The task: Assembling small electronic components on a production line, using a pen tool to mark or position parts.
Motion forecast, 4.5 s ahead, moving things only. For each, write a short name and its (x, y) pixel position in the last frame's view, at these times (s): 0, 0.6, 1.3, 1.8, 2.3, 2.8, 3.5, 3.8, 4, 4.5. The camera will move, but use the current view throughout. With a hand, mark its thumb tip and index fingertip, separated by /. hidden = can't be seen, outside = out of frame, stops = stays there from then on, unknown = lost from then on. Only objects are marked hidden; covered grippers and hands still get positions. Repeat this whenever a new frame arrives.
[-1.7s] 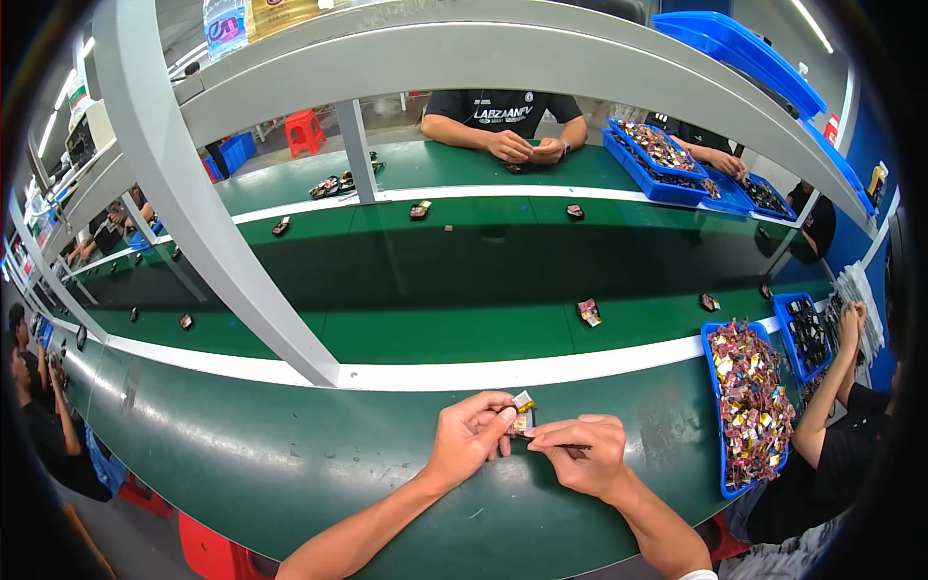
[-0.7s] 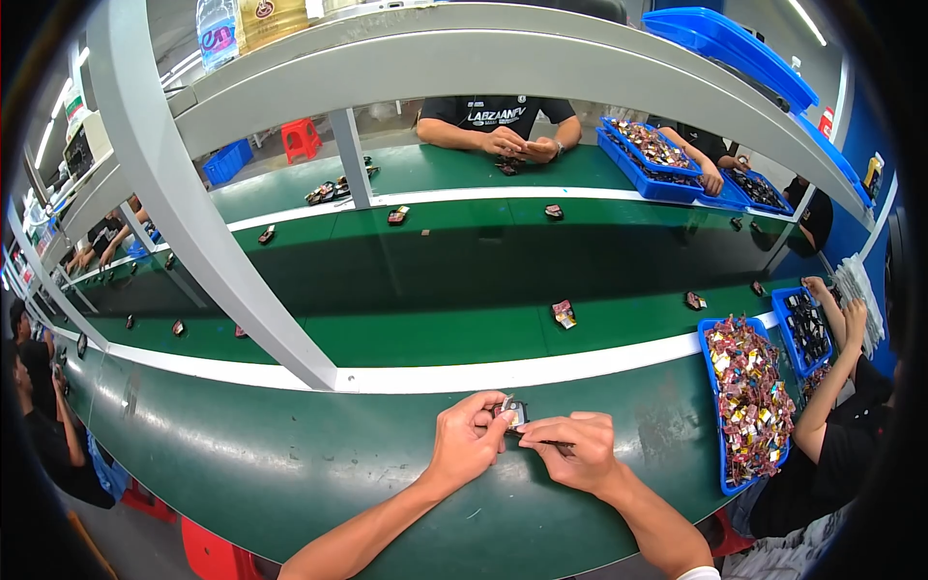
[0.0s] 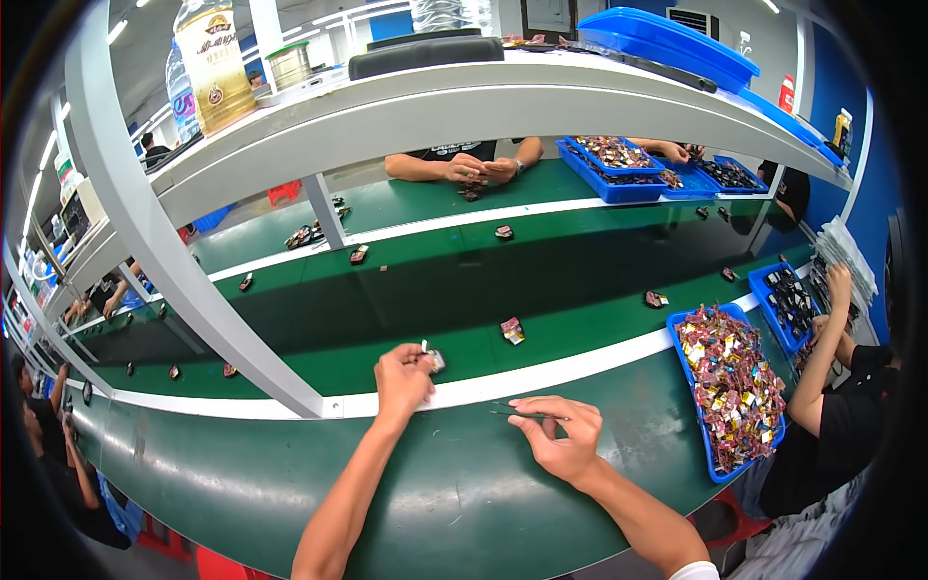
black tweezers: (528, 415) (526, 423) (543, 394) (541, 399) (543, 399) (543, 401) (544, 410) (546, 408) (544, 406) (539, 418)
small black electronic module with battery: (432, 360) (386, 354) stops
small black electronic module with battery: (512, 331) (512, 331) (502, 395) (500, 401) (506, 404) stops
left hand: (432, 358)/(432, 356) (482, 314)/(481, 314) (489, 384)/(488, 386) (489, 397)/(490, 391) (494, 400)/(496, 391) stops
right hand: (519, 415)/(526, 410) (511, 423)/(517, 417) (527, 398)/(535, 390) (527, 403)/(534, 397) (529, 405)/(535, 398) (526, 409)/(533, 399) (523, 416)/(530, 410) (524, 414)/(532, 409) (523, 412)/(531, 407) (520, 419)/(527, 415)

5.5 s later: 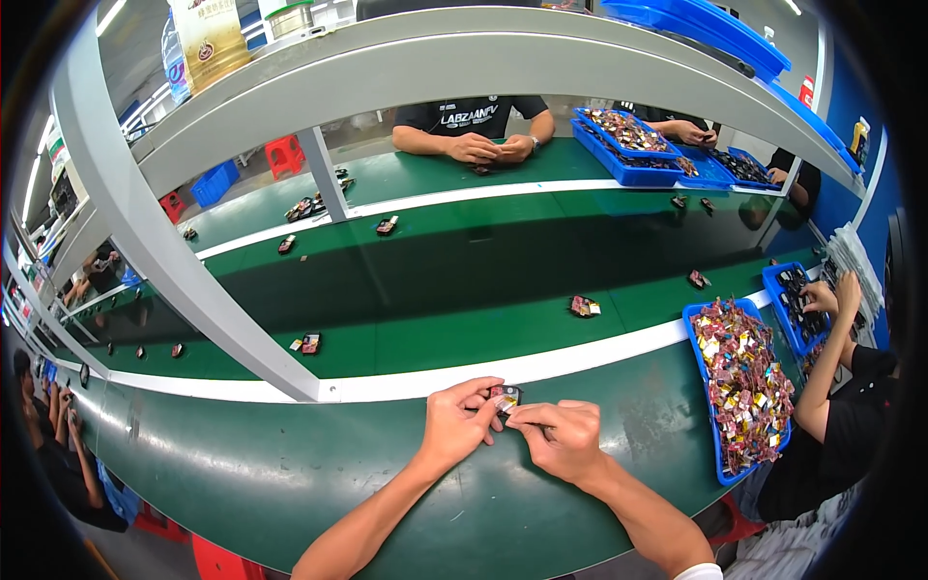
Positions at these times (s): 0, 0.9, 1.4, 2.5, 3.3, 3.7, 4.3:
small black electronic module with battery: (506, 400) (386, 331) stops
small black electronic module with battery: (584, 306) (584, 306) (567, 314) (476, 415) stops
left hand: (499, 399)/(503, 381) (513, 294)/(509, 295) (554, 303)/(537, 303) (480, 404)/(484, 400) (483, 408)/(491, 401) stops

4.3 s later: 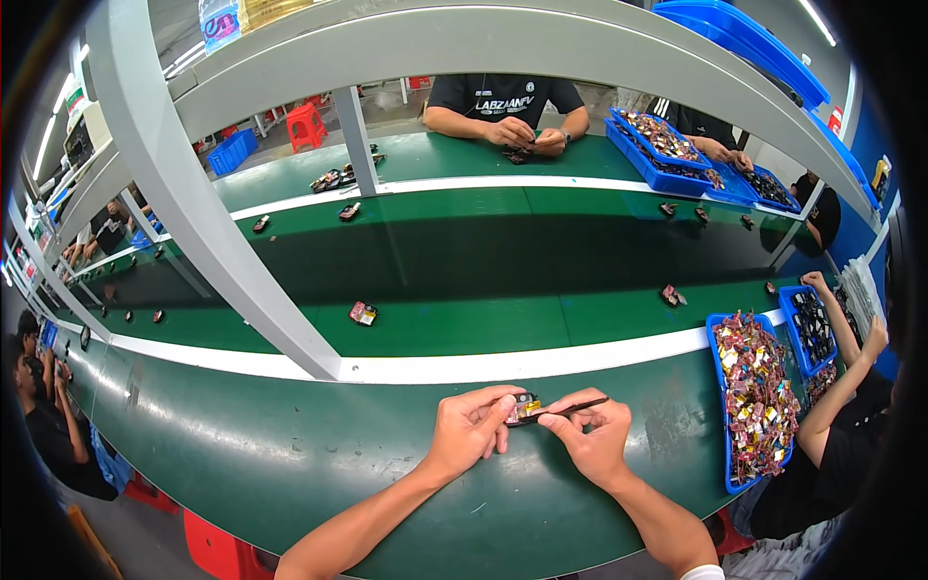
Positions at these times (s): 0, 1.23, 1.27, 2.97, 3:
black tweezers: (566, 410) (565, 409) (565, 409) (557, 430) (557, 430)
right hand: (545, 416)/(555, 410) (544, 413)/(553, 407) (544, 413)/(552, 407) (536, 426)/(543, 430) (536, 426)/(543, 430)

